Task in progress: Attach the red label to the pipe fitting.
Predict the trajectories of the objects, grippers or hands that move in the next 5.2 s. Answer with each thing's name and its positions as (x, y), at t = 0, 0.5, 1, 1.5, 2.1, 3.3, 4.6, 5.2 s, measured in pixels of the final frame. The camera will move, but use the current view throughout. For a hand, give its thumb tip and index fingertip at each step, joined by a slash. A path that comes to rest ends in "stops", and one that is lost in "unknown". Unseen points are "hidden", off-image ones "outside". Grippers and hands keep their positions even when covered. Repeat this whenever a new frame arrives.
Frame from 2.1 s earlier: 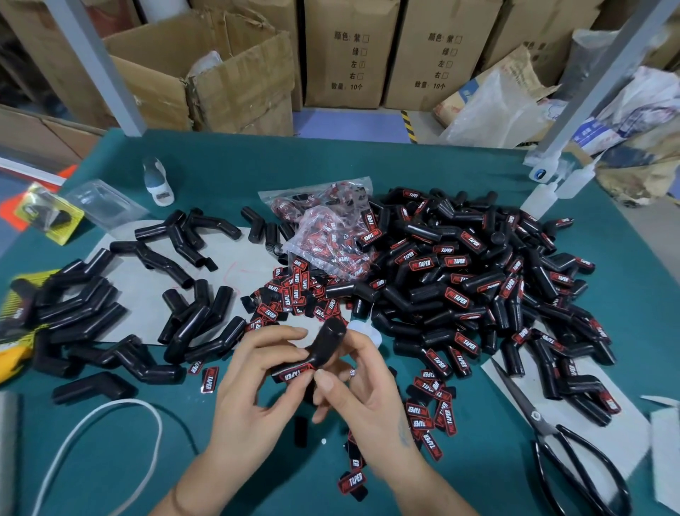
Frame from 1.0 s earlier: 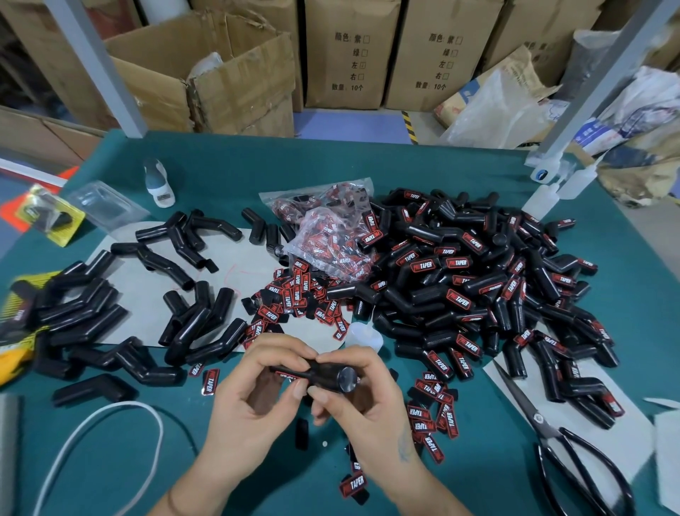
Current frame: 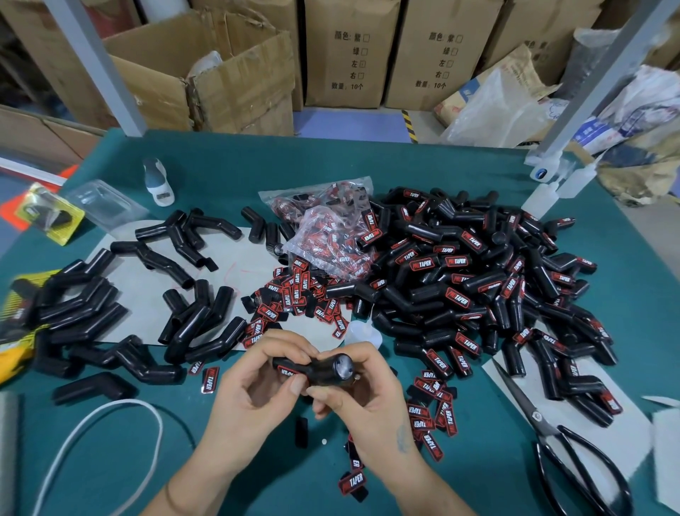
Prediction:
black angled pipe fitting: (317, 370) (318, 367) (317, 369) (316, 369) (319, 366) (322, 361) (324, 438) (325, 445)
red TAPER label: (290, 371) (291, 370) (291, 371) (291, 370) (307, 379) (302, 366) (314, 427) (315, 428)
left hand: (300, 367)/(305, 354) (303, 369)/(306, 354) (303, 371)/(304, 356) (303, 371)/(302, 358) (300, 375)/(299, 344) (284, 360)/(296, 337) (309, 415)/(306, 411) (313, 411)/(309, 410)
right hand: (308, 386)/(322, 363) (309, 384)/(323, 366) (308, 386)/(320, 363) (309, 385)/(320, 359) (319, 378)/(309, 356) (315, 380)/(317, 363) (304, 399)/(310, 390) (309, 394)/(314, 394)

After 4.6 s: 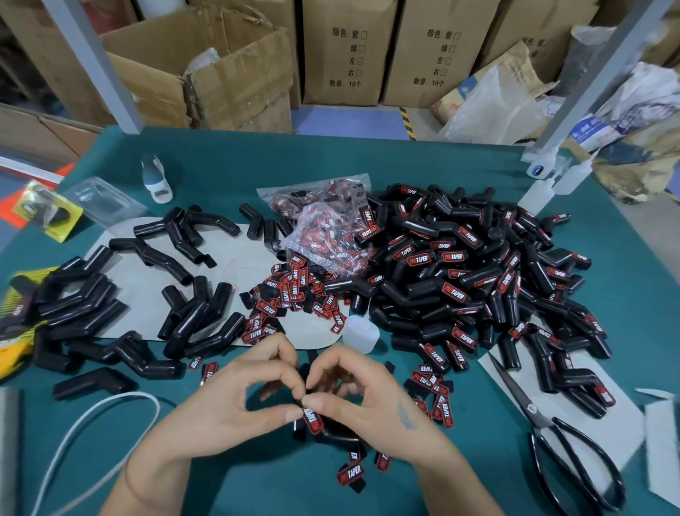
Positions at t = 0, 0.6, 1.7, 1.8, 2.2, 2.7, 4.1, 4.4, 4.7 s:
black angled pipe fitting: (322, 430) (323, 437) (323, 437) (323, 437) (323, 438) (319, 432) (315, 366) stops
red TAPER label: (312, 419) (313, 420) (312, 420) (312, 420) (312, 421) (308, 412) (300, 370) (295, 364) (292, 364)
left hand: (307, 407)/(304, 403) (311, 403)/(307, 402) (311, 402)/(307, 402) (311, 402)/(307, 402) (311, 402)/(307, 402) (305, 398)/(301, 394) (293, 355)/(290, 362) (307, 364)/(306, 366) (307, 368)/(307, 369)
right hand: (303, 391)/(308, 383) (308, 387)/(312, 387) (308, 387)/(312, 387) (308, 386)/(312, 387) (306, 385)/(313, 386) (316, 368)/(309, 374) (318, 372)/(315, 348) stops

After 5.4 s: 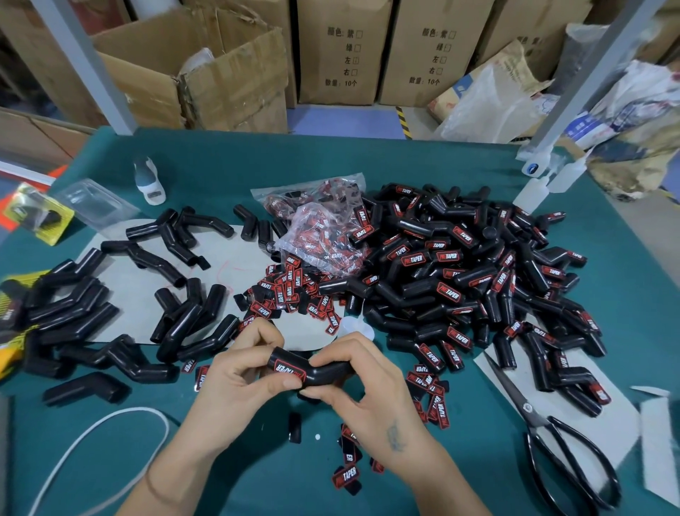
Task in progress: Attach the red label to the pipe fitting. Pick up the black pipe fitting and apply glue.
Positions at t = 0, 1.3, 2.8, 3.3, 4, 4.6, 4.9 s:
black angled pipe fitting: (178, 329) hidden (279, 369) (281, 373) (276, 329) (281, 354) (281, 359)
white glue bottle with needle nozzle: (356, 328) (356, 328) (431, 353) (428, 365) (416, 304) (419, 333) (419, 339)
black angled pipe fitting: (210, 310) (206, 306) (225, 288) stops
left hand: (305, 377)/(298, 379) (194, 318)/(187, 297) (283, 378)/(297, 313) (278, 383)/(304, 319) (275, 328)/(299, 287) (277, 355)/(309, 308) (277, 360)/(311, 311)
right hand: (308, 384)/(314, 361) (384, 343)/(396, 306) (423, 356)/(424, 335) (417, 368)/(419, 344) (406, 295)/(407, 289) (409, 328)/(411, 315) (410, 334)/(410, 320)

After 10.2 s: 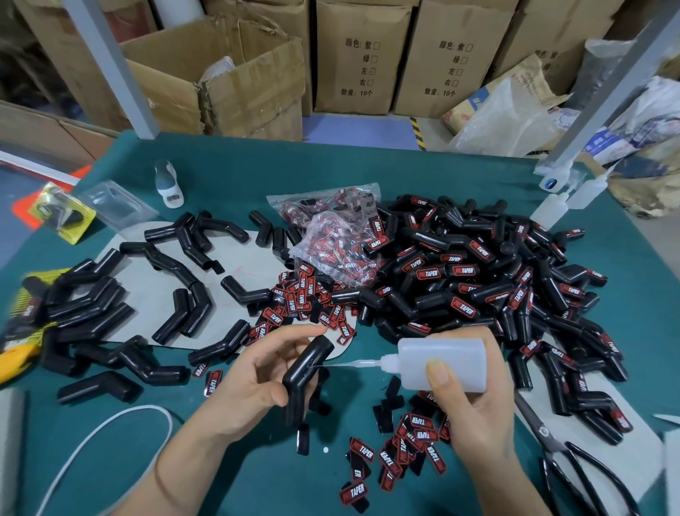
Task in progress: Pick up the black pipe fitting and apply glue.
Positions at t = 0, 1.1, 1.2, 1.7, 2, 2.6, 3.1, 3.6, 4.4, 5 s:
white glue bottle with needle nozzle: (441, 365) (449, 361) (452, 358) (454, 358) (454, 358) (453, 359) (451, 360) (452, 359) (437, 369) (437, 370)

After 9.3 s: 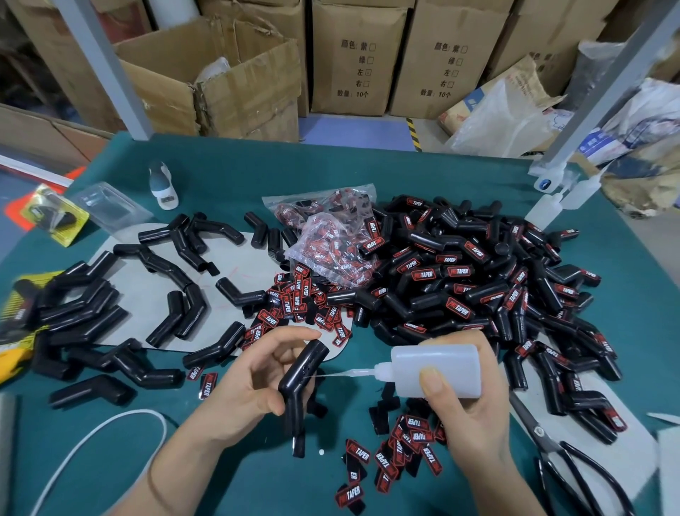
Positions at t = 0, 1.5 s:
black angled pipe fitting: (292, 384) (319, 327)
white glue bottle with needle nozzle: (435, 371) (461, 358)
left hand: (287, 386)/(320, 330) (292, 349)/(312, 333)
right hand: (426, 367)/(431, 350) (457, 350)/(453, 336)

